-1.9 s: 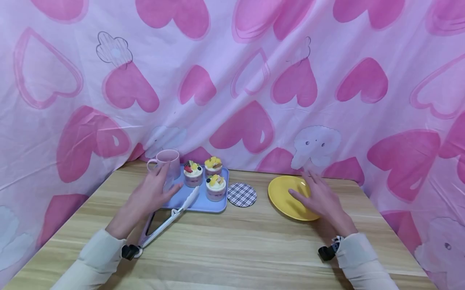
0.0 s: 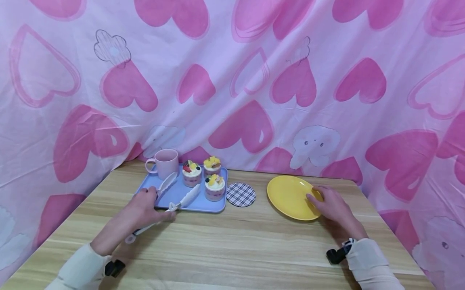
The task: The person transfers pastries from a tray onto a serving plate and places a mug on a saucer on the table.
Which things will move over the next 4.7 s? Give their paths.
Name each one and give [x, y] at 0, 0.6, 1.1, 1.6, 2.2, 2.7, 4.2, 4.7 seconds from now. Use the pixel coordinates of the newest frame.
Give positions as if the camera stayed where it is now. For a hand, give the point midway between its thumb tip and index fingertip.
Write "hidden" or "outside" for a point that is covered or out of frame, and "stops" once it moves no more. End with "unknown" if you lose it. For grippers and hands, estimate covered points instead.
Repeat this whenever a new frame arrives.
white-tipped serving tongs: [163, 205] [166, 195] [166, 191] [167, 189] [168, 187] [168, 187] [169, 177] [181, 174]
cupcake with strawberry and chocolate topping: [192, 173] [192, 173] [192, 173] [192, 173] [192, 172] [192, 172] [193, 161] [205, 158]
left hand: [163, 206] [166, 199] [167, 192] [166, 196] [167, 193] [167, 192] [167, 181] [178, 181]

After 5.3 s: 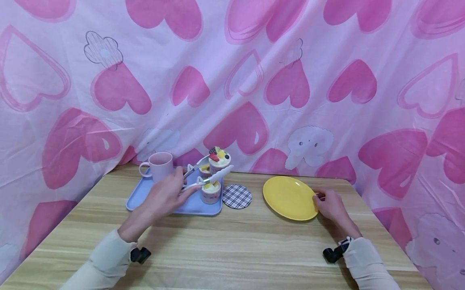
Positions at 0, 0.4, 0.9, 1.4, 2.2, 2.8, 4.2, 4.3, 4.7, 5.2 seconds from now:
white-tipped serving tongs: [193, 176] [207, 176] [221, 177] [230, 179] [246, 184] [254, 187] [270, 189] stops
cupcake with strawberry and chocolate topping: [219, 161] [232, 161] [245, 165] [253, 169] [269, 176] [276, 181] [290, 184] stops
left hand: [192, 184] [205, 183] [221, 183] [231, 185] [246, 189] [254, 194] [270, 193] stops

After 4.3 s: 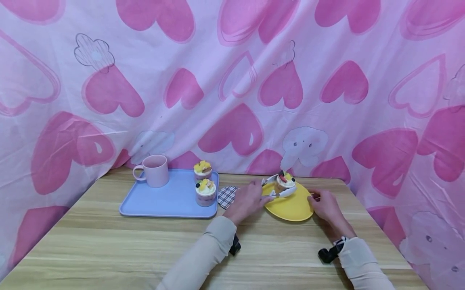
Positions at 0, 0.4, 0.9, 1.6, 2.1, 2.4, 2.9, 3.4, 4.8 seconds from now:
white-tipped serving tongs: [266, 190] [267, 190] [266, 191] [262, 188] [257, 187] [254, 185] [243, 184] [233, 186] [194, 193]
left hand: [267, 194] [268, 193] [268, 195] [263, 189] [258, 188] [257, 191] [246, 188] [234, 191] [194, 202]

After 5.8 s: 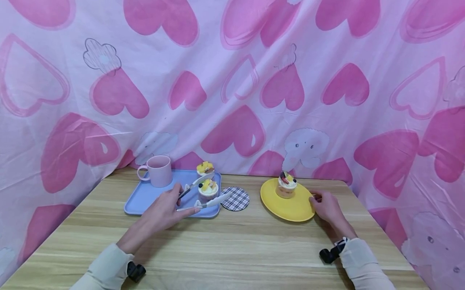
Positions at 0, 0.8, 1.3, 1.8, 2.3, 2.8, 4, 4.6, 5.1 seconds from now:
white-tipped serving tongs: [192, 197] [189, 200] [188, 199] [191, 197] [201, 195] [213, 195] [240, 194] [248, 197] [255, 199]
cupcake with yellow fruit and blueberry: [209, 192] [208, 191] [207, 190] [210, 188] [221, 187] [232, 187] [260, 187] [267, 190] [274, 194]
left hand: [191, 204] [188, 206] [187, 205] [191, 203] [201, 202] [214, 199] [241, 198] [250, 200] [257, 205]

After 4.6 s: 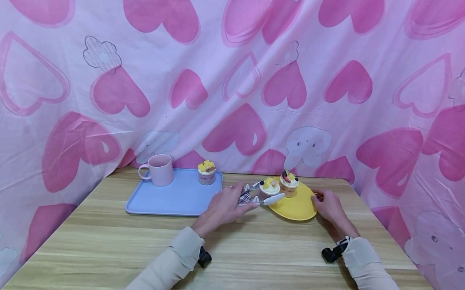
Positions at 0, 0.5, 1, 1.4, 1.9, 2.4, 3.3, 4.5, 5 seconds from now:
white-tipped serving tongs: [250, 196] [257, 198] [265, 201] [266, 202] [260, 200] [250, 198] [259, 203] [231, 186] [219, 187]
cupcake with yellow fruit and blueberry: [270, 189] [277, 193] [284, 197] [287, 198] [286, 197] [286, 197] [297, 199] stops
left hand: [252, 199] [258, 204] [266, 207] [269, 207] [263, 206] [252, 204] [261, 210] [230, 195] [218, 191]

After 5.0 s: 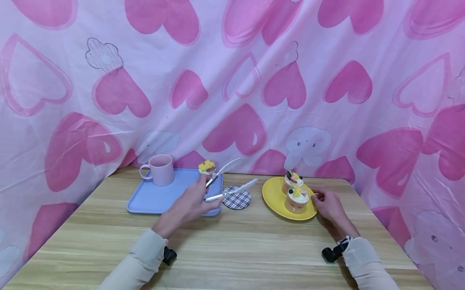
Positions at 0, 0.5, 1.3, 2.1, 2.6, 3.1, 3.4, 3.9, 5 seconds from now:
white-tipped serving tongs: [219, 186] [201, 176] [192, 177] [191, 183] [191, 183] [192, 182] [195, 182] [204, 183] [232, 192]
cupcake with mango cube topping: [207, 171] [207, 171] [207, 171] [207, 172] [207, 171] [209, 171] [213, 170] [223, 171] [253, 181]
left hand: [218, 191] [200, 184] [190, 184] [189, 190] [188, 190] [189, 189] [193, 189] [202, 190] [231, 196]

